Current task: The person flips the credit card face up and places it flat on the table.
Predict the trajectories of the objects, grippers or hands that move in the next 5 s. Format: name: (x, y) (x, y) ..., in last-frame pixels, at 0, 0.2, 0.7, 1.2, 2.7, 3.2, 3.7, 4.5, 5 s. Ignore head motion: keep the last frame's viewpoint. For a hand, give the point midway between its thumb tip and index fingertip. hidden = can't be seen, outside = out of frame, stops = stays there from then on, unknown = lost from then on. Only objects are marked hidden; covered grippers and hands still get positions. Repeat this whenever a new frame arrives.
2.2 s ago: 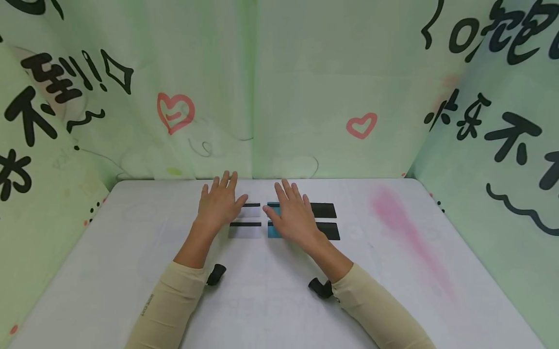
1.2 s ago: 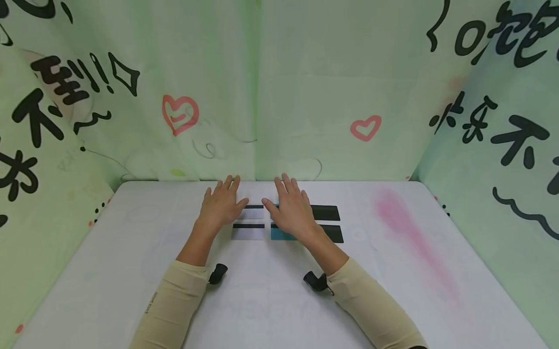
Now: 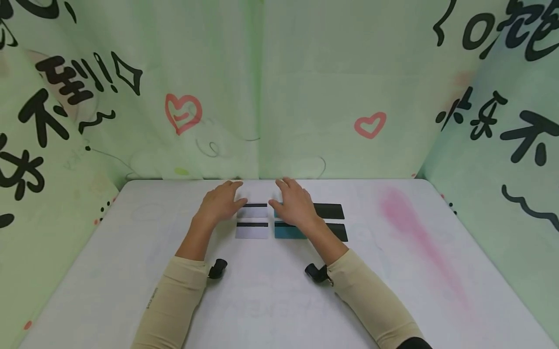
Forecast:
left hand: (251, 191) (252, 194) (253, 199) (253, 203) (252, 205) stops
right hand: (280, 190) (279, 195) (277, 202) (278, 204) (272, 205) stops

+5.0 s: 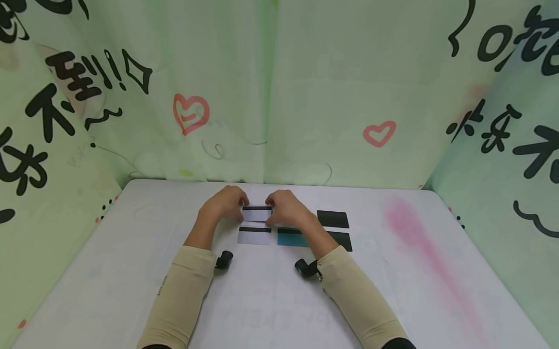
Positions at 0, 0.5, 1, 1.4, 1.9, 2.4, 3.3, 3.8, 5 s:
silver credit card with black stripe: (257, 213) (257, 212) (260, 210) (264, 209) (266, 208) (268, 205) stops
right hand: (274, 212) (273, 211) (277, 207) (279, 205) (281, 203) (280, 199) (280, 195) (279, 196) (276, 202)

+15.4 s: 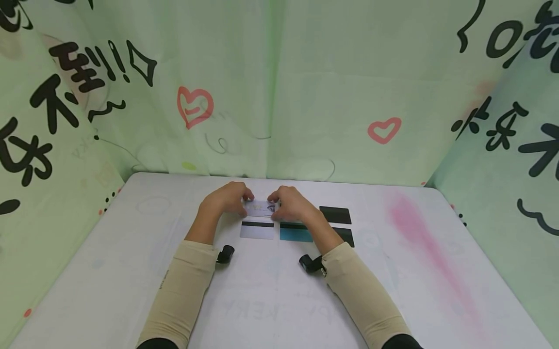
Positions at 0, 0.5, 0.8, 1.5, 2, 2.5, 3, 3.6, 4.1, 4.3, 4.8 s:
left hand: (257, 206) (258, 205) (258, 205) (258, 209) (257, 214) (258, 218) (258, 225) stops
right hand: (277, 208) (277, 208) (277, 209) (276, 212) (275, 215) (275, 222) (275, 225) (275, 227) stops

